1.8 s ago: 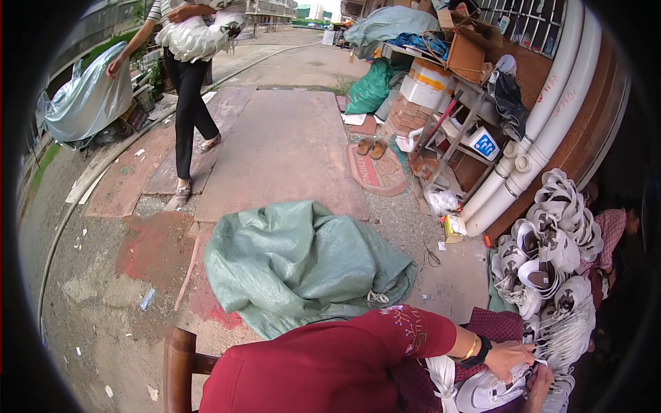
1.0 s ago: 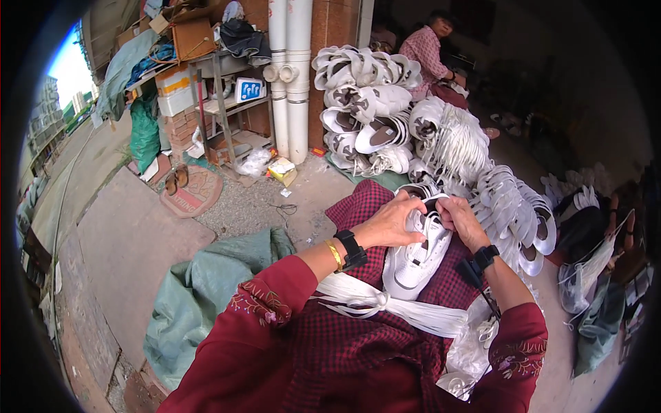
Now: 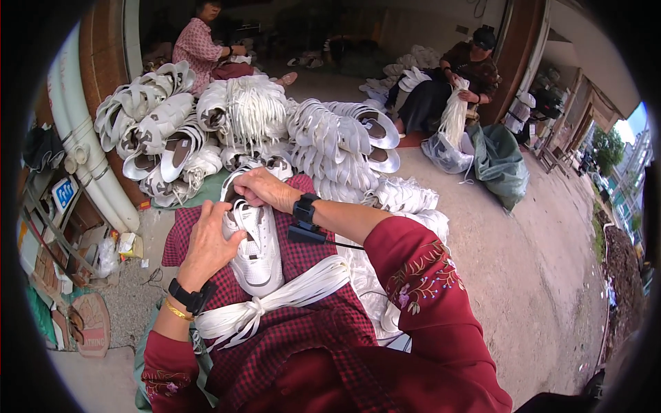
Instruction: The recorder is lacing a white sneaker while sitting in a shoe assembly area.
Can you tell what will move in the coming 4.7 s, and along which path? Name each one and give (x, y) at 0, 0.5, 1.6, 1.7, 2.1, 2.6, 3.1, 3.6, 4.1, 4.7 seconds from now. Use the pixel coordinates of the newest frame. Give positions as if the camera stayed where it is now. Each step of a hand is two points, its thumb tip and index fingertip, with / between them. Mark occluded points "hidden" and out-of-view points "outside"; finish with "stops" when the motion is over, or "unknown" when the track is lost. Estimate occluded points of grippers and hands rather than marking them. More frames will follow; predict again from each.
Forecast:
white shoelace: (233, 196) (226, 203) (240, 214) (243, 214) (240, 211) (242, 211) (263, 191) (246, 208) (201, 256) (255, 190)
left hand: (238, 235)/(227, 208) (228, 236)/(220, 208) (238, 240)/(225, 210) (237, 239)/(224, 210) (243, 239)/(228, 208) (244, 237)/(229, 207) (240, 233)/(229, 201) (238, 245)/(238, 235) (257, 250)/(249, 245) (233, 274)/(231, 270)
right hand: (235, 182)/(243, 193) (224, 184)/(230, 195) (234, 183)/(241, 196) (234, 184)/(241, 196) (238, 182)/(245, 195) (241, 181)/(246, 194) (273, 127)/(274, 142) (226, 64)/(224, 125) (103, 215)/(130, 241) (278, 48)/(282, 77)

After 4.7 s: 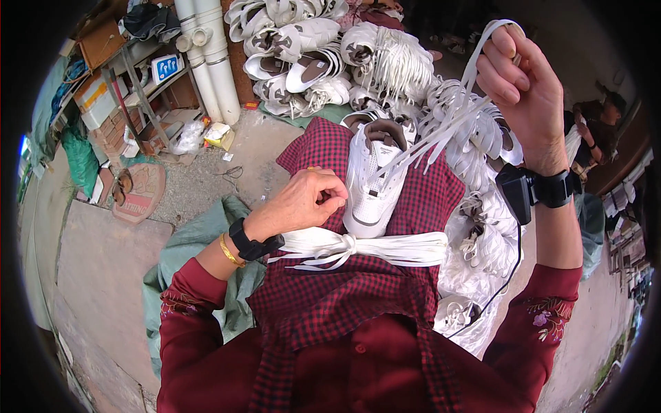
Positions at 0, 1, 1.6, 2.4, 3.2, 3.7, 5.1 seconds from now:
white shoelace: (439, 134) (426, 188) (423, 188) (416, 188) (414, 186) (423, 187) (462, 133)
tied bundle of white laces: (362, 247) (370, 248) (375, 248) (374, 247) (380, 243) (371, 224) (354, 250)
left hand: (341, 202)/(340, 197) (340, 233)/(338, 227) (350, 252)/(346, 251) (351, 252)/(344, 249) (347, 264)/(345, 251) (331, 217)/(320, 207) (347, 181)/(350, 179)
right hand: (515, 31)/(513, 57) (486, 182)/(481, 188) (474, 197)/(469, 201) (466, 206)/(462, 209) (460, 212)/(454, 215) (479, 205)/(474, 209) (541, 74)/(532, 82)

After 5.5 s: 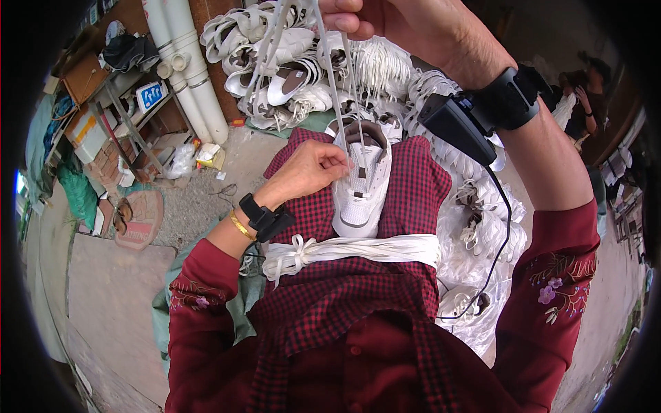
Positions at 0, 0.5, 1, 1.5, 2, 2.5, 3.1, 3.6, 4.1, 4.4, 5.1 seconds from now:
white shoelace: (333, 88) (326, 98) (362, 182) (359, 181) (359, 181) (360, 183) (359, 182) (360, 182) (362, 184) (348, 192) (361, 190)
left hand: (345, 173)/(347, 171) (304, 120)/(317, 139) (236, 158)/(247, 160) (359, 153)/(353, 139) (352, 156)/(341, 147) (338, 175)/(328, 178) (334, 183)/(326, 174) (222, 165)/(222, 161) (89, 190)/(86, 182) (78, 203)/(75, 192) (335, 176)/(342, 169)
right hand: outside outside (523, 136)/(520, 143) (379, 157)/(386, 150) (381, 157)/(390, 148) (378, 179)/(392, 180) (390, 175)/(400, 169) (434, 177)/(433, 168) (603, 160)/(604, 158) (627, 166)/(629, 155) (385, 179)/(390, 176)

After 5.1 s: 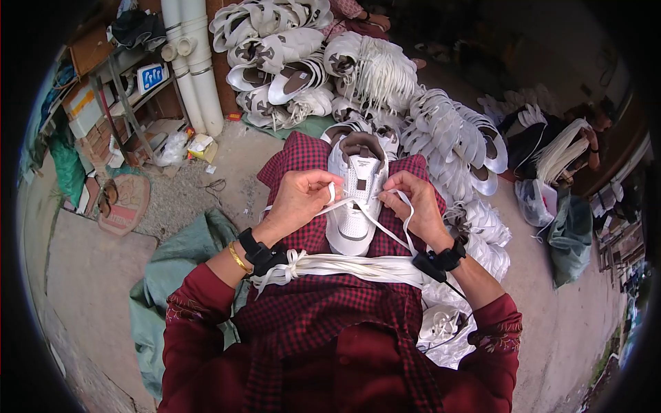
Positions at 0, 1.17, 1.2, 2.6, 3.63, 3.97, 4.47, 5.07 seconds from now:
white sneaker: (355, 194) (355, 193) (356, 194) (353, 197) (351, 208) (348, 203) (352, 194) (359, 193)
white shoelace: (356, 204) (362, 207) (364, 209) (358, 207) (365, 213) (358, 198) (353, 193) (370, 196)
left hand: (331, 187)/(339, 181) (343, 198)/(343, 192) (342, 198)/(343, 192) (341, 188)/(337, 185) (366, 176)/(365, 185) (344, 143)/(350, 153) (209, 138)/(213, 141) (352, 210)/(343, 197)
right hand: (382, 196)/(386, 193) (369, 199)/(375, 196) (370, 200)/(376, 197) (374, 194)/(383, 192) (377, 170)/(370, 175) (362, 195)/(359, 184) (476, 146)/(461, 148) (403, 194)/(405, 185)

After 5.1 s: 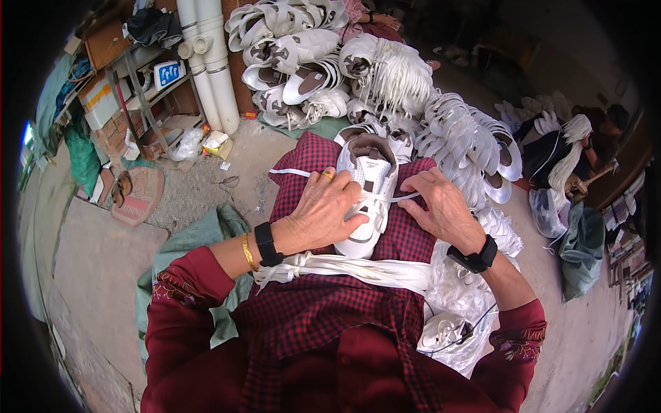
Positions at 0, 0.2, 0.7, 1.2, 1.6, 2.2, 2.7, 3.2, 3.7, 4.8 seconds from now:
white shoelace: (376, 199) (372, 202) (373, 191) (373, 191) (376, 195) (381, 192) (373, 193) (357, 188) (364, 194) (359, 188)
left hand: (357, 213)/(349, 200) (356, 205)/(349, 200) (348, 215)/(336, 197) (346, 212)/(349, 184) (344, 212)/(349, 187) (346, 205)/(350, 186) (327, 173)/(316, 181) (288, 165)/(285, 150) (354, 188)/(345, 190) (318, 176)/(326, 166)
right hand: (409, 199)/(412, 190) (390, 207)/(399, 200) (444, 175)/(447, 182) (412, 211)/(398, 198) (414, 215)/(419, 211) (426, 189)/(424, 179) (412, 199)/(407, 189) (403, 194)/(399, 176) (382, 205)/(379, 196) (397, 195)/(397, 185)

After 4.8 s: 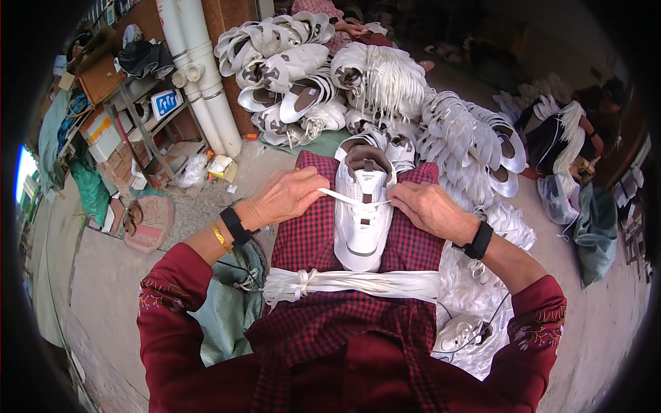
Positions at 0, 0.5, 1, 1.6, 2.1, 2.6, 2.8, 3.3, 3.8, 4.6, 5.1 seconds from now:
white shoelace: (359, 202) (362, 205) (348, 222) (364, 208) (365, 208) (374, 208) (381, 205) (344, 212) (355, 203) (352, 203) (382, 217)
left hand: (318, 194)/(324, 184) (180, 173)/(181, 167) (83, 189)/(81, 173) (336, 193)/(338, 184) (342, 203)/(341, 197) (348, 199)/(349, 192) (350, 202)/(357, 190) (341, 199)/(347, 188) (336, 188)/(357, 182) (357, 191)/(354, 193) (355, 198)/(353, 195)
right hand: (397, 205)/(396, 195) (515, 196)/(514, 189) (622, 183)/(621, 174) (393, 203)/(392, 201) (390, 203)/(393, 202) (387, 205)/(390, 201) (391, 206)/(392, 199) (368, 193)/(366, 185) (400, 178)/(410, 171) (376, 180)/(376, 162) (365, 170)/(364, 171)

